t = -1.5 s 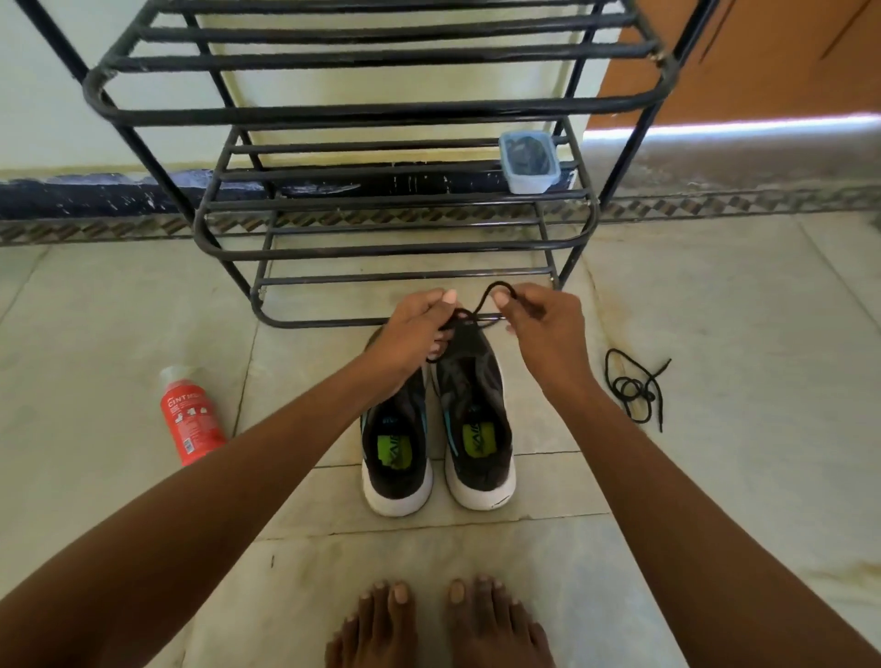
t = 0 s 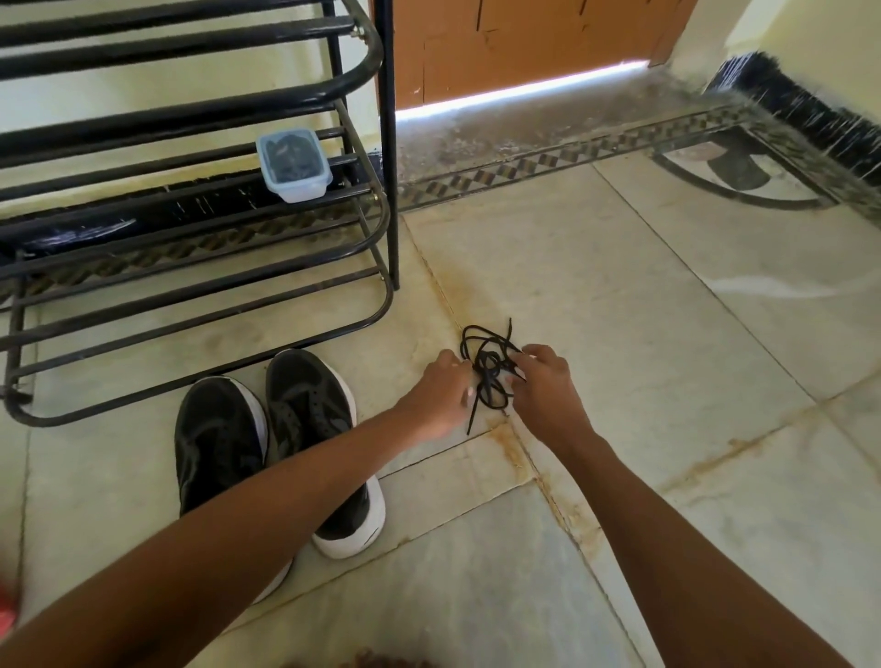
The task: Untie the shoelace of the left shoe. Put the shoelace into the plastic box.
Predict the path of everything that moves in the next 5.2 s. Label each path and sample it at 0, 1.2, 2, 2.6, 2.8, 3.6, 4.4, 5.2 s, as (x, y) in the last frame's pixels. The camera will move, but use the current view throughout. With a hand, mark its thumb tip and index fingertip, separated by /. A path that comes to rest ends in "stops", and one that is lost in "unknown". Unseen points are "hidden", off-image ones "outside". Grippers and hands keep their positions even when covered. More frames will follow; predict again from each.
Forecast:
small white plastic box: (296, 171) (293, 174) (140, 371) (169, 413) (180, 432) (8, 508) outside (9, 552)
translucent blue lid: (292, 157) (286, 161) (127, 367) (160, 410) (165, 432) outside (54, 605) (54, 605)
black shoelace: hidden hidden hidden hidden hidden (7, 504) outside (110, 465)
black shoelace: hidden hidden hidden hidden hidden (4, 496) outside (108, 469)
left hand: (465, 387)/(466, 378) (274, 185)/(272, 151) (72, 356)/(128, 327) (119, 367)/(171, 370) (139, 380)/(172, 394) outside outside outside
right hand: (517, 379)/(516, 361) (315, 158)/(314, 153) (157, 373)/(182, 323) (185, 377)/(201, 361) (163, 380)/(153, 355) (55, 490)/(34, 483) (45, 549)/(26, 531) (118, 450)/(110, 441)

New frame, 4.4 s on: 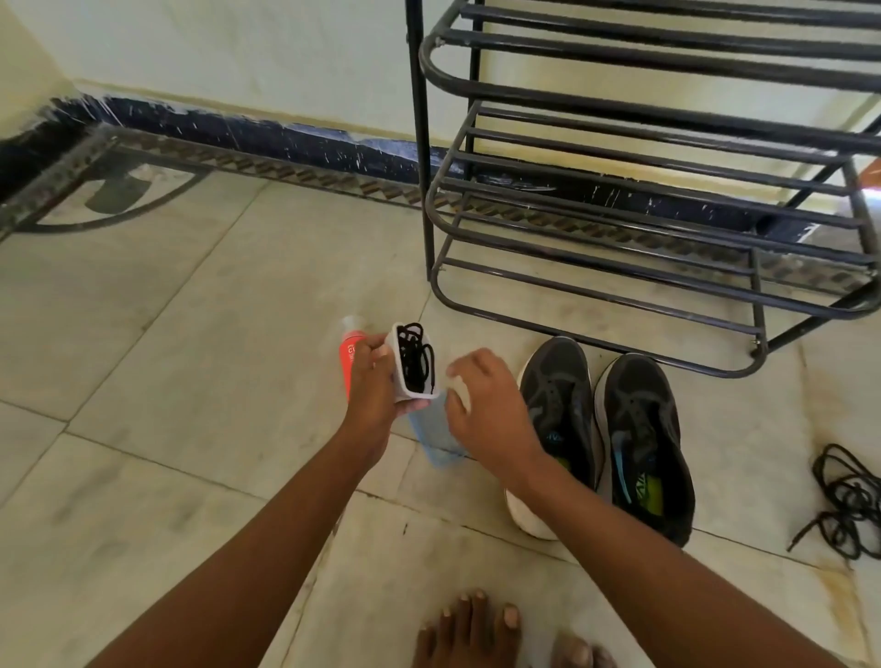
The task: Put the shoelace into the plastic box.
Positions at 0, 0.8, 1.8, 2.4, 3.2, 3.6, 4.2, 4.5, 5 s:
small white plastic box: (414, 362) (430, 376) (404, 369) (436, 382) (455, 370) (519, 387) (659, 396) (804, 428) outside
translucent blue lid: (438, 431) (438, 431) (445, 432) (436, 359) (454, 362) (506, 380) (615, 385) (734, 416) (804, 469)
black shoelace: (416, 361) (481, 360) (489, 356) stops
black shoelace: (413, 354) (476, 361) (478, 350) stops
left hand: (393, 356)/(395, 341) (408, 362)/(404, 356) (377, 357)/(372, 346) (412, 361)/(422, 357) (422, 331)/(447, 347) (468, 345)/(489, 352) (590, 340)/(603, 353) (726, 393)/(715, 374) (805, 515)/(803, 428)
right hand: (453, 393)/(449, 374) (494, 353)/(486, 343) (451, 423)/(449, 382) (467, 393)/(450, 360) (488, 414)/(462, 366) (526, 329)/(514, 350) (645, 342)/(626, 357) (767, 382)/(748, 408) (834, 434)/(823, 473)

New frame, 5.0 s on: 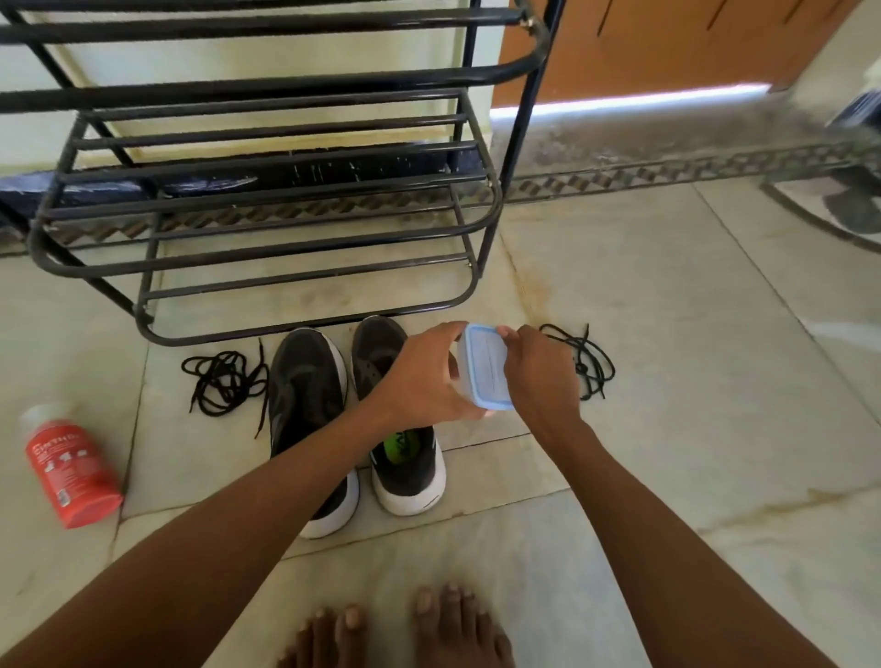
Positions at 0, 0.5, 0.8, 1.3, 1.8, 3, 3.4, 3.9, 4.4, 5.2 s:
black shoelace: (593, 372) (593, 372) (593, 372) (593, 372) (546, 379) (462, 350) (464, 359) (476, 362) (457, 361) (470, 372)
black shoelace: (585, 355) (585, 355) (585, 355) (585, 355) (548, 371) (458, 338) (465, 350) (477, 354) (457, 354) (469, 369)
small white plastic box: (479, 369) (479, 374) (489, 350) (476, 356) stops
translucent blue lid: (489, 366) (527, 381) (505, 431) (517, 455) (517, 455) (517, 455) (517, 455) (517, 455) (517, 455) (517, 404)
left hand: (497, 404)/(480, 332) (485, 410)/(469, 342) (482, 386)/(474, 319) (473, 412)/(463, 319) (529, 379)/(557, 330) (453, 340)/(454, 322) (446, 334)/(453, 338) (464, 346)/(466, 334) (443, 352)/(446, 339) (465, 360)/(460, 348)
right hand: (508, 325)/(519, 358) (550, 333)/(556, 365) (491, 423)/(507, 431) (520, 414)/(531, 414) (550, 399)/(560, 367) (473, 349)/(475, 349) (472, 358)/(473, 346) (493, 351)/(489, 350) (466, 359)/(473, 358) (524, 409)/(531, 403)

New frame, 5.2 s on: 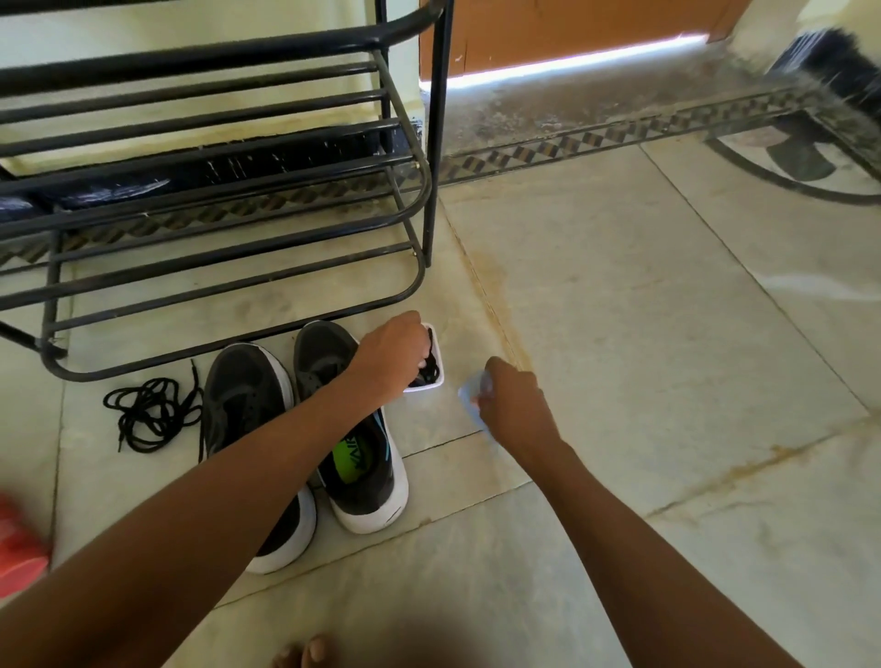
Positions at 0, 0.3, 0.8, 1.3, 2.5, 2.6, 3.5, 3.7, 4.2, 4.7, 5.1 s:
small white plastic box: (425, 362) (424, 362) (424, 372) (424, 372) (424, 372) (424, 372) (431, 374) (430, 373) (427, 354) (341, 213) (327, 143)
translucent blue lid: (475, 399) (461, 353) (451, 333) (436, 345) (422, 365) (420, 364) (431, 369) (430, 369) (431, 349) (358, 204) (336, 135)
left hand: (420, 357)/(414, 345) (412, 396)/(410, 378) (413, 358)/(407, 353) (417, 352)/(415, 348) (392, 344)/(399, 344) (392, 338)/(401, 339) (421, 405)/(413, 350) (422, 406)/(411, 347) (432, 392)/(421, 337) (350, 263)/(320, 197) (332, 173)/(320, 140)
right hand: (485, 402)/(491, 396) (484, 366)/(472, 370) (451, 330)/(440, 311) (427, 354)/(442, 319) (400, 401)/(432, 338) (397, 400)/(434, 336) (441, 380)/(452, 351) (445, 392)/(456, 353) (451, 367)/(464, 324) (390, 217)/(398, 183) (377, 157)/(368, 179)

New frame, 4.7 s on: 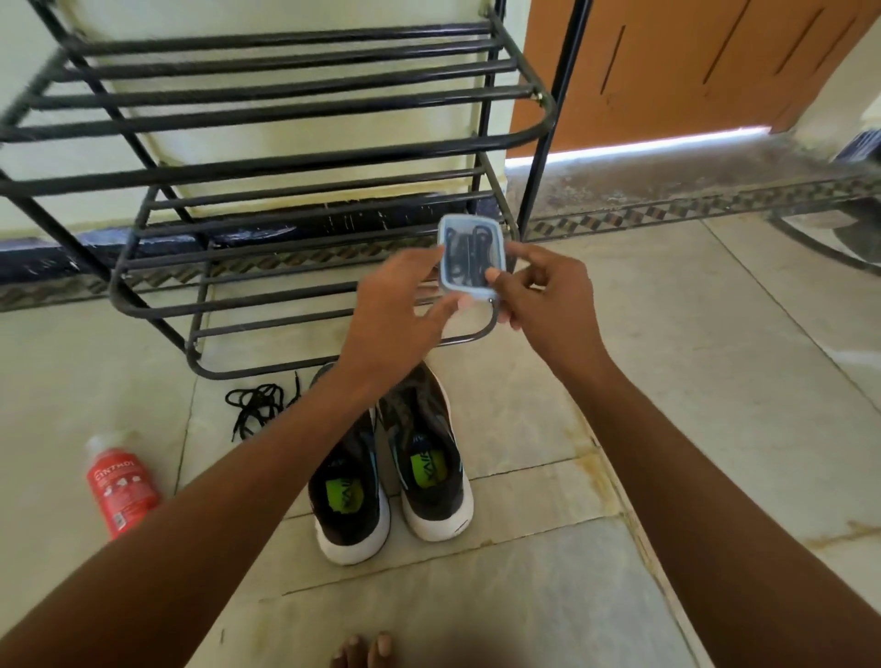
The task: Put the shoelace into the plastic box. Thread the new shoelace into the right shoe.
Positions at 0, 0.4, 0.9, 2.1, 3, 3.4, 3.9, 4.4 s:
small white plastic box: (472, 260) (448, 209) (456, 200) stops
translucent blue lid: (472, 255) (449, 202) (455, 192) stops
black shoelace: (266, 405) (266, 405) (266, 405) (259, 426) (227, 354) (211, 372) (251, 357) (271, 340)
left hand: (461, 299)/(445, 248) (444, 231)/(437, 205) (448, 217)/(437, 189) (250, 454)/(265, 414) (189, 377)/(183, 372) (210, 347)/(210, 342) (164, 343)/(171, 347) (169, 343)/(176, 342)
right hand: (497, 266)/(503, 241) (480, 220)/(470, 236) (482, 213)/(475, 211) (292, 420)/(279, 421) (316, 329)/(302, 331) (265, 378)/(264, 331) (345, 355)/(346, 353) (373, 339)/(369, 349)

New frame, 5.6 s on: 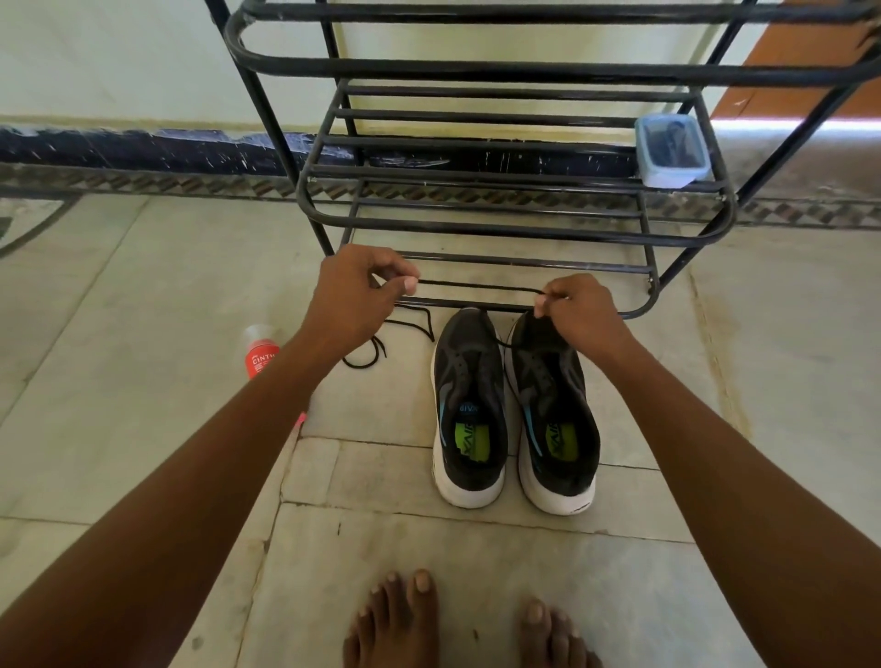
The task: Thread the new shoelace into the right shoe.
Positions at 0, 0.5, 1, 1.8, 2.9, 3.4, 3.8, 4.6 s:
black shoelace: (478, 287) (478, 305) (411, 311) (396, 446) (397, 440) (396, 428) (396, 431) (406, 444)
left hand: (412, 278)/(416, 275) (439, 299)/(442, 292) (365, 279)/(372, 269) (373, 358)/(370, 335) (356, 340)/(370, 318) (363, 308)/(359, 317) (376, 308)/(373, 299) (468, 359)/(469, 358)
right hand: (540, 299)/(537, 317) (502, 339)/(502, 325) (427, 337)/(417, 330) (402, 367)/(408, 351) (437, 368)/(437, 362) (408, 345)/(407, 352) (392, 378)/(400, 378) (484, 377)/(493, 377)

